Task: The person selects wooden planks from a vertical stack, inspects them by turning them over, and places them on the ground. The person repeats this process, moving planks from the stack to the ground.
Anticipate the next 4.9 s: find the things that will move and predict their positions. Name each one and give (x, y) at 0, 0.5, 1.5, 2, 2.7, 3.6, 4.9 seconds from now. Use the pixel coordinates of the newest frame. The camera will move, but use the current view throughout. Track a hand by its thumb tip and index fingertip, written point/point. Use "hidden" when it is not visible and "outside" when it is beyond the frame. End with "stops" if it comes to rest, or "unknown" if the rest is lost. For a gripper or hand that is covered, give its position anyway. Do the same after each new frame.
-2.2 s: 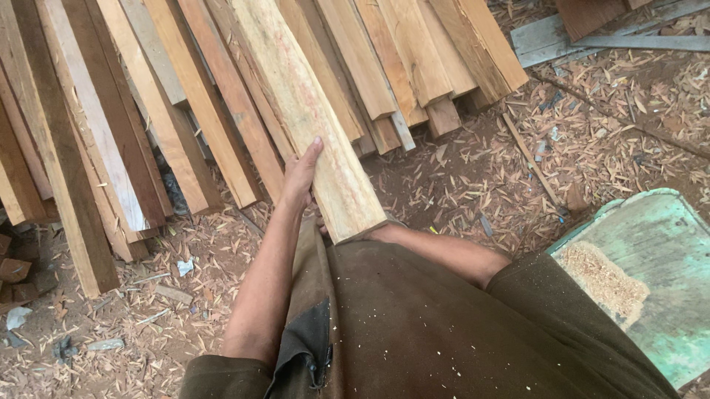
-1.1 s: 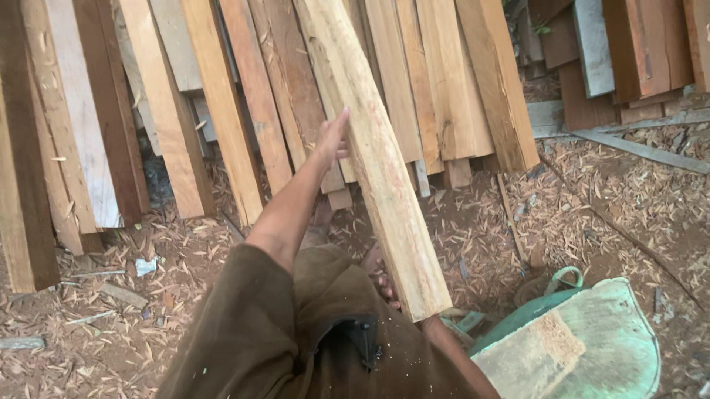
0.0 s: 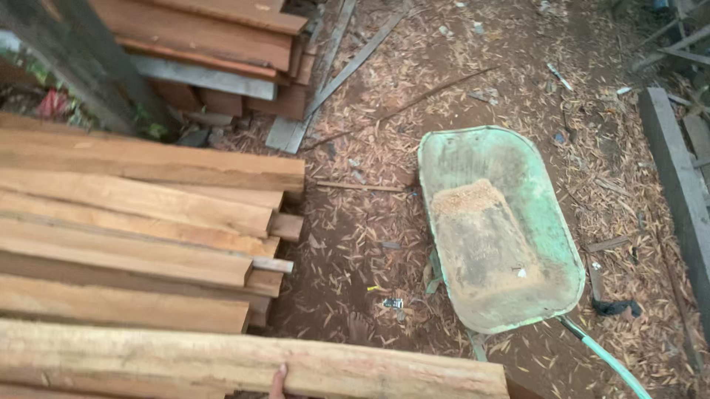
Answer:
pale rough wooden plank: (222, 360) (206, 343) (271, 357) (310, 375) (339, 380) (433, 309) (440, 128)
left hand: (278, 354)/(285, 343) (295, 355)/(299, 348) (242, 386)/(247, 390) (297, 317)/(287, 319) (287, 355)/(278, 356) (303, 299)/(293, 310) (317, 189)/(321, 210)
right hand: (425, 296)/(431, 298) (369, 288)/(375, 279) (390, 371)/(401, 327) outside/(465, 364) outside/(454, 380) (479, 288)/(465, 283) (468, 93)/(454, 92)

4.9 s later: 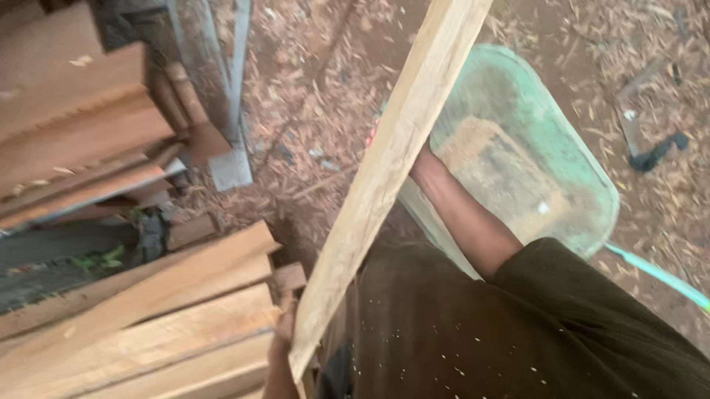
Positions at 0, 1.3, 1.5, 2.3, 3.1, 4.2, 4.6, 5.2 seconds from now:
pale rough wooden plank: (388, 166) outside outside outside outside outside outside outside
left hand: (293, 305)/(311, 315) (208, 62)/(231, 75) (198, 1)/(221, 18) outside outside outside outside outside
right hand: (402, 118)/(383, 128) outside outside outside outside outside outside outside

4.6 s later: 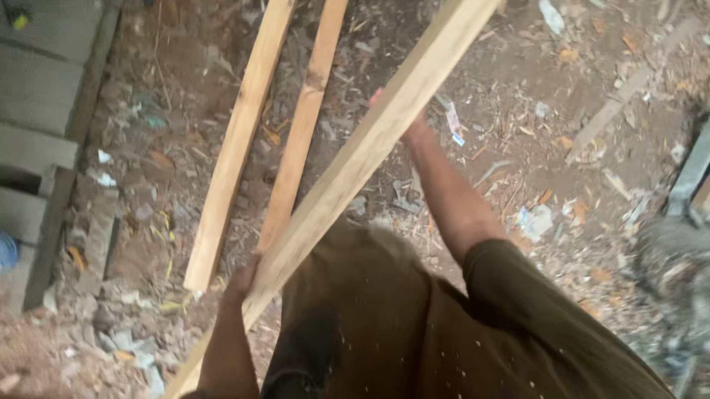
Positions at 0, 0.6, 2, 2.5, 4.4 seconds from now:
pale rough wooden plank: (338, 183) (365, 76) (268, 98) (268, 98) hidden
left hand: (262, 256)/(260, 267) (291, 150)/(289, 169) (386, 236)/(392, 237) (424, 232)/(432, 231) outside
right hand: (416, 86)/(389, 89) outside (319, 95)/(325, 99) (346, 68)/(358, 69) outside

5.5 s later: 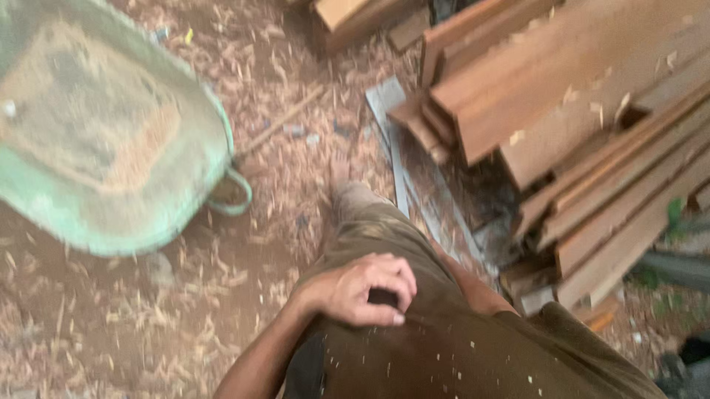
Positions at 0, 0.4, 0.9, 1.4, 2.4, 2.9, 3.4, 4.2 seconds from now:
left hand: (399, 329)/(400, 316) (350, 70)/(351, 69) outside outside outside unknown
right hand: (408, 233)/(415, 241) (401, 1)/(397, 6) (345, 47)/(346, 56) outside outside outside outside outside

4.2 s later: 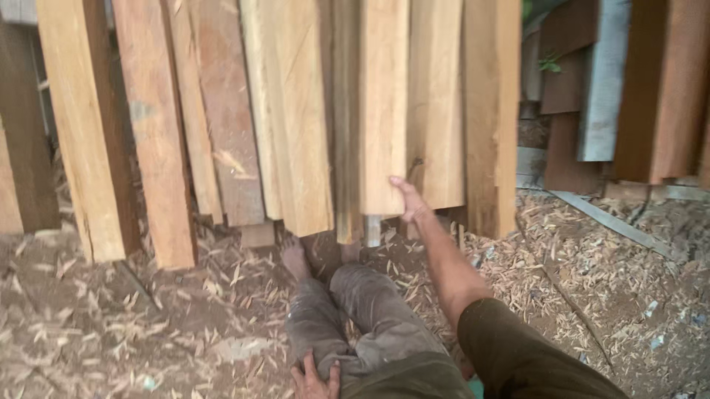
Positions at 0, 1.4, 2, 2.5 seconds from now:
smooth light tan wooden plank: (385, 102) (407, 191) (390, 212) (401, 226)
left hand: (339, 362)/(309, 343) (442, 346)/(379, 306) (398, 347)/(404, 331) (370, 339)/(396, 323)
right hand: (392, 178)/(384, 181) (419, 361)/(374, 381) (418, 372)/(368, 369) outside

